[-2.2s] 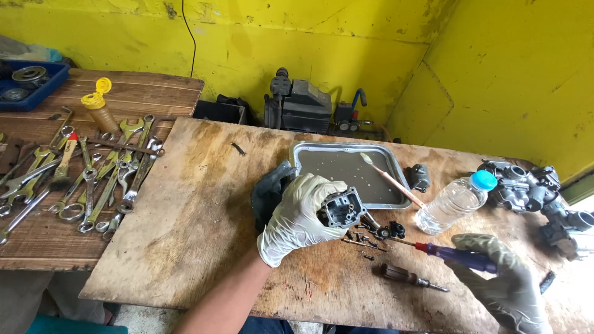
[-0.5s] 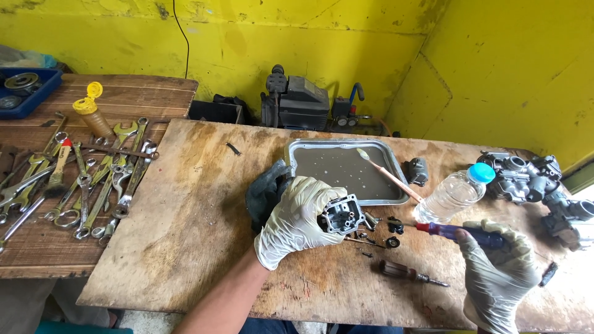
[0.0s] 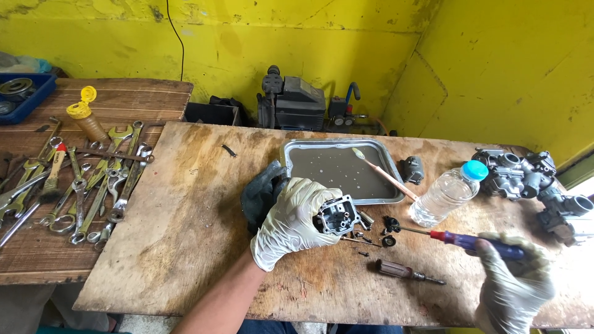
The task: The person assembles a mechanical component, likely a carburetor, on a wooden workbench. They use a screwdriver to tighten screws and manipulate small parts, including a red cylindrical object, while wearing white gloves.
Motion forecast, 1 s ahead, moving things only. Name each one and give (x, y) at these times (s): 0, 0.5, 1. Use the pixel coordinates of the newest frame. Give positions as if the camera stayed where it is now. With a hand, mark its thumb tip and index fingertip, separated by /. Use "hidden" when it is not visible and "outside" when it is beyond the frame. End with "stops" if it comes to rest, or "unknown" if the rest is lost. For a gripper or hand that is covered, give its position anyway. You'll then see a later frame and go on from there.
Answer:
blue and red handled screwdriver: (459, 240) (435, 235) (427, 234)
right hand: (479, 243)/(507, 242) (450, 234)/(489, 240) (442, 236)/(478, 238)

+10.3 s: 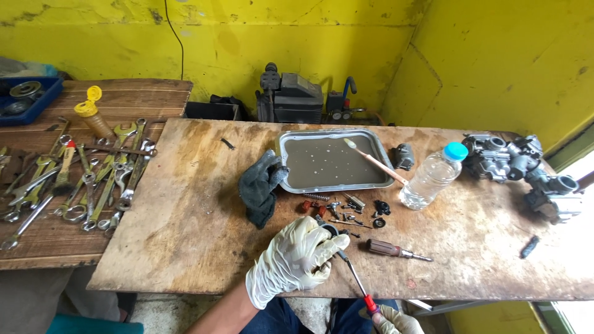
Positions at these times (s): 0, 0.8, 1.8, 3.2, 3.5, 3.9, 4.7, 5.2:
gray metal carburetor body: (325, 241) (330, 241) (330, 243) (333, 234) (333, 236) (331, 233) (320, 224) (316, 219)
blue and red handled screwdriver: (370, 303) (373, 298) (438, 246) (456, 226) stops
left hand: (324, 257)/(345, 237) (326, 257)/(350, 236) (324, 257)/(347, 241) (327, 248)/(348, 233) (323, 247)/(347, 234) (330, 247)/(349, 233) (310, 229)/(313, 199) (308, 223)/(306, 192)
right hand: (374, 315)/(363, 313) (377, 298)/(388, 325) (435, 254)/(434, 250) unknown

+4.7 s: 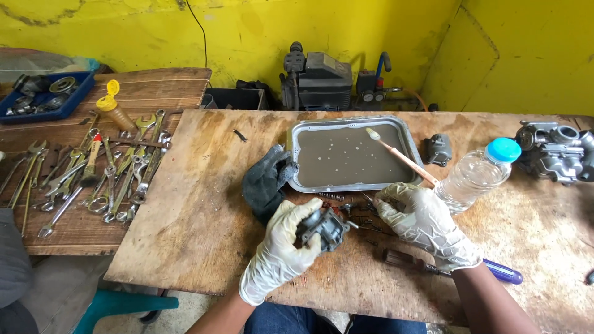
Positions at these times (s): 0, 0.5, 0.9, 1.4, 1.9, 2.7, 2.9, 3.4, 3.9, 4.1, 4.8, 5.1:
tiny metal float needle: hidden hidden hidden hidden hidden hidden hidden hidden hidden (361, 207) (369, 213) (345, 228)
left hand: (312, 233)/(316, 201) (311, 227)/(310, 193) (313, 239)/(314, 193) (306, 247)/(316, 196) stops
right hand: (381, 204)/(377, 203) (353, 229)/(346, 203) (350, 226)/(343, 206) (352, 223)/(342, 206) (368, 211)/(355, 203) (380, 219)/(361, 213) (378, 219)/(362, 215) (378, 221)/(372, 213) (378, 217)/(367, 211) (379, 212)/(364, 208) (374, 212)/(372, 211) (349, 225)/(348, 227)

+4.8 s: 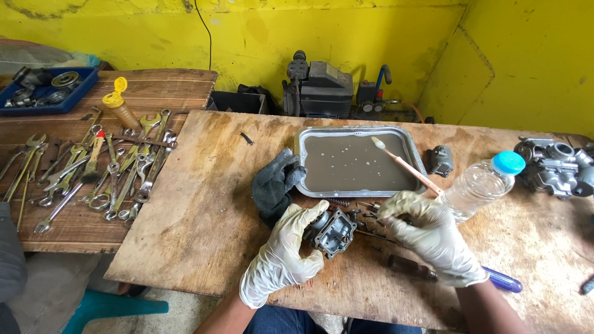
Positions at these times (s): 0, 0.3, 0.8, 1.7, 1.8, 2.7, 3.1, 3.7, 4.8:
gray metal carburetor body: (332, 233) (330, 232) (327, 233) (345, 227) (345, 227) (318, 215) (314, 216) (311, 217) (325, 226)
red carburetor float: hidden hidden hidden hidden hidden (337, 215) hidden hidden (343, 226)
tiny metal float needle: (380, 219) (355, 234) (347, 237) (405, 198) (405, 198) (361, 214) hidden hidden hidden
left hand: (315, 251)/(325, 201) (315, 249)/(325, 201) (315, 249)/(325, 201) (318, 245)/(325, 196) (318, 244)/(324, 197) (299, 234)/(296, 192) (300, 235)/(292, 193) (301, 235)/(290, 193) (304, 240)/(281, 191)
right hand: (384, 219)/(383, 217) (359, 231)/(358, 232) (350, 236)/(351, 234) (410, 204)/(408, 200) (411, 203)/(408, 201) (371, 222)/(363, 215) (350, 218)/(336, 212) (343, 216)/(323, 204) (354, 232)/(342, 227)

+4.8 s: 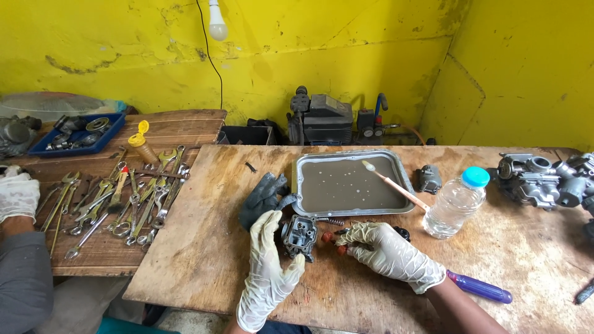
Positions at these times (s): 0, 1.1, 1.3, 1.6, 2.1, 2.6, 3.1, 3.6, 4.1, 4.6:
red carburetor float: (335, 243) (339, 251) (342, 250) (350, 255) (342, 250) (341, 246) (341, 243) (344, 240) (341, 245) (340, 245)
left hand: (298, 257)/(276, 212) (320, 258)/(305, 219) (327, 252)/(322, 215) (333, 252)/(340, 230) (332, 240)/(334, 228) (329, 239)/(331, 224) (334, 241)/(324, 237) (331, 239)/(318, 222) (327, 241)/(326, 237) (313, 236)/(317, 237)
right hand: (344, 248)/(334, 244) (348, 255)/(345, 258) (352, 256)/(345, 256) (352, 255)/(347, 258) (347, 256)/(342, 257) (347, 255)/(337, 250) (348, 254)/(338, 249) (352, 253)/(343, 248) (350, 257)/(337, 246) (350, 256)/(334, 242)

